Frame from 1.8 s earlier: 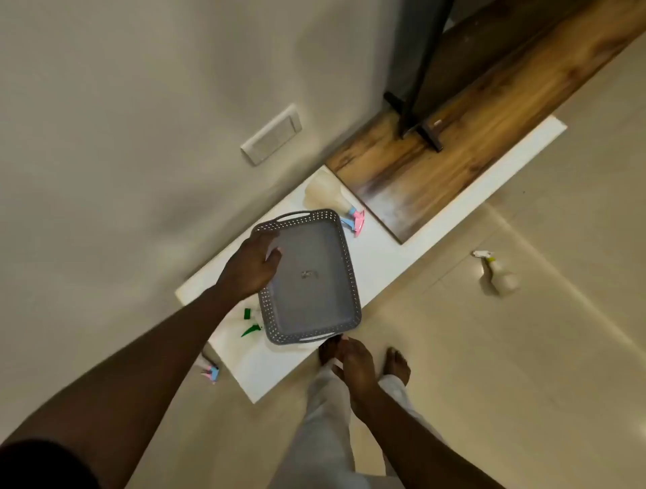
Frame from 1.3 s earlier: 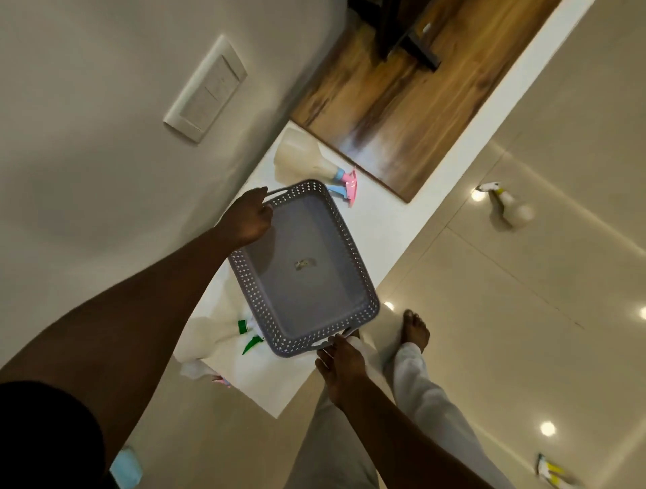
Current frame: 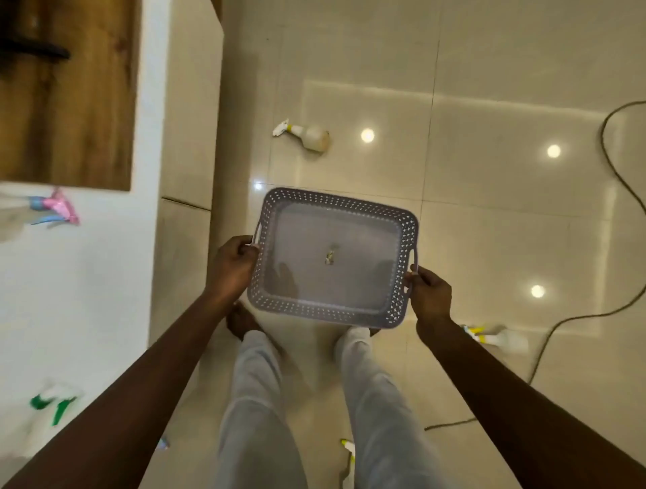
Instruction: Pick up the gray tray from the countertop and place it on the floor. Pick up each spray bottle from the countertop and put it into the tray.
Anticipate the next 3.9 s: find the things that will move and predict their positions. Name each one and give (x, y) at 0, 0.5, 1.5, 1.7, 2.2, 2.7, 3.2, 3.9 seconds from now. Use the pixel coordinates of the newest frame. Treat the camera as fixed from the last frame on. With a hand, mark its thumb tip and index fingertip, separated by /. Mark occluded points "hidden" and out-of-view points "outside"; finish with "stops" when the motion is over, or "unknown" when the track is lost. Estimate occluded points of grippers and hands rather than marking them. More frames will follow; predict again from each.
gray perforated plastic tray: (333, 257) (364, 243) stops
spray bottle with green trigger: (16, 415) (16, 415) (16, 415) (16, 415) (16, 415) (16, 415) (5, 416) (217, 260)
left hand: (254, 245)/(255, 238) (320, 241)/(324, 238) (311, 240)/(306, 234) (294, 254)/(291, 246) (61, 365)/(52, 350) outside outside (190, 269)/(194, 252)
right hand: (411, 277)/(405, 270) (419, 255)/(416, 249) (390, 250)/(396, 244) (350, 258)/(351, 249) (158, 313)/(153, 303) (37, 423)/(33, 426) (4, 414)/(8, 410) (215, 274)/(225, 251)

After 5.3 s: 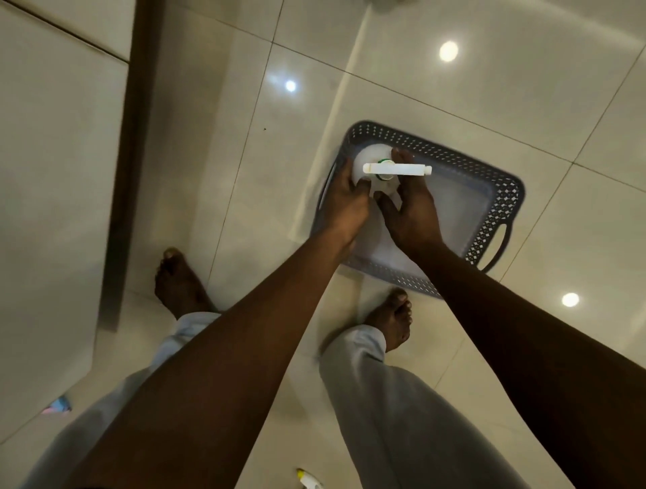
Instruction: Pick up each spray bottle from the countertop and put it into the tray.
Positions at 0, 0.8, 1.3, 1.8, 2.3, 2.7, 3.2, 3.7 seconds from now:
spray bottle with pink head and blue trigger: outside outside outside outside hidden outside (350, 238) (356, 225)
left hand: (367, 179)/(362, 156) outside unknown
right hand: (381, 196)/(398, 154) outside unknown

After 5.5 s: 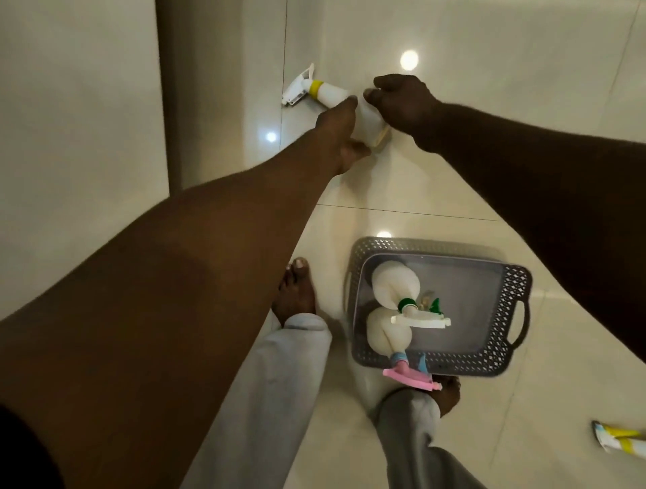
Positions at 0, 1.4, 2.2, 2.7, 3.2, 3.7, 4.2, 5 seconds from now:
spray bottle with white head and yellow collar: (358, 116) (462, 291) (451, 287) stops
spray bottle with yellow trigger and blue nozzle: (634, 446) (634, 446) (634, 446) (634, 446) (634, 446) (634, 446) outside (529, 388)
left hand: (354, 108)/(352, 122) (449, 283)/(469, 272) (449, 276)/(460, 257) (618, 350)/(636, 341) outside outside outside (552, 407)/(539, 387)
right hand: (365, 87)/(374, 80) (457, 316)/(484, 304) (467, 331)/(496, 305) (635, 389)/outside outside outside outside (598, 431)/(580, 390)

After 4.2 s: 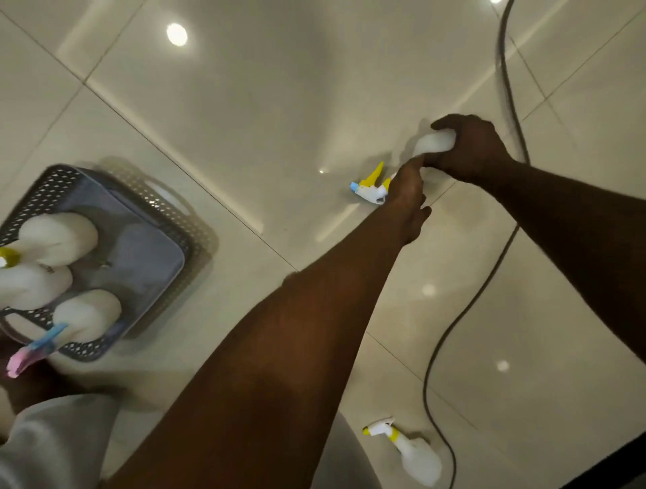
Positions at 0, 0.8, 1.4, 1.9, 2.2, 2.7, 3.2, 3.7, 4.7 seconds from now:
spray bottle with yellow trigger and blue nozzle: (429, 149) (163, 255) (110, 273) (123, 277) (114, 282) (108, 282) stops
left hand: (427, 157)/(423, 171) (84, 278)/(112, 260) (73, 302)/(77, 291) (103, 301)/(113, 290) (108, 318)/(107, 305) outside outside outside outside
right hand: (415, 162)/(433, 130) (117, 261)/(152, 223) (72, 269)/(90, 249) (88, 276)/(98, 256) (86, 284)/(94, 262) outside outside outside outside

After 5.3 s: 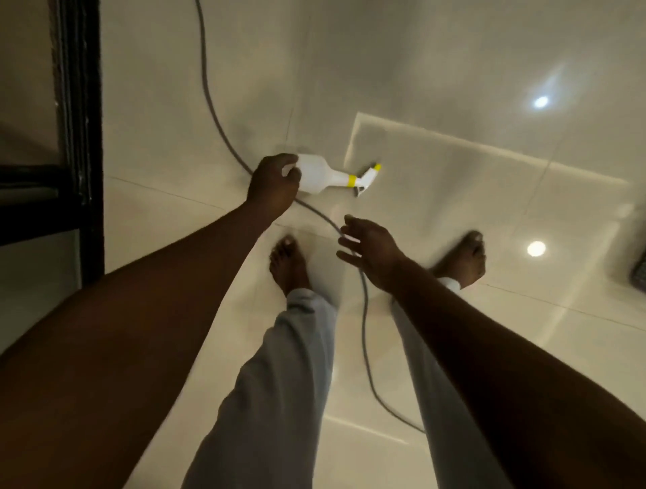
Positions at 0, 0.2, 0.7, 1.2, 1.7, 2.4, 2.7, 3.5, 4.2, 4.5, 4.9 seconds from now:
spray bottle with yellow nozzle and collar: (318, 174) (318, 174) (327, 173) (467, 177) outside outside outside outside outside stops
left hand: (296, 173)/(296, 161) (309, 160)/(306, 144) (316, 158)/(318, 150) (458, 164)/(457, 146) outside outside outside outside outside outside outside
right hand: (347, 226)/(342, 221) (331, 195)/(328, 198) (333, 169)/(328, 172) (483, 188)/(472, 180) outside outside outside outside outside outside outside

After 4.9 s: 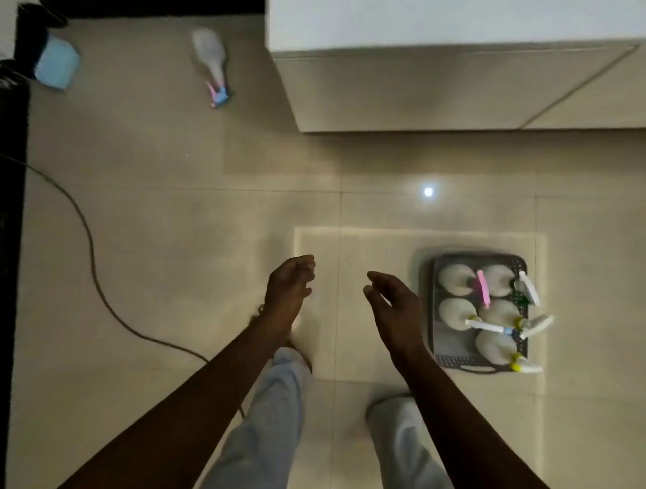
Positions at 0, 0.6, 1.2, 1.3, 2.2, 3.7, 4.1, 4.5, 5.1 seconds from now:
spray bottle with blue head and pink trigger: (211, 55) (211, 55) (211, 55) (211, 55) (216, 61) (270, 135) (354, 211) (407, 280) (465, 350)
left hand: (310, 271)/(316, 260) (97, 152)/(104, 143) (114, 15)/(121, 11) (123, 7)/(129, 3) (216, 34)/(224, 34) (262, 104)/(282, 103) (360, 192)/(383, 188) (421, 268)/(444, 264) (487, 338)/(489, 333)
right hand: (368, 288)/(369, 273) (197, 157)/(194, 145) (179, 36)/(182, 34) (179, 31)/(185, 31) (209, 44)/(203, 64) (255, 112)/(285, 131) (348, 197)/(373, 222) (404, 268)/(430, 298) (467, 339)/(486, 364)

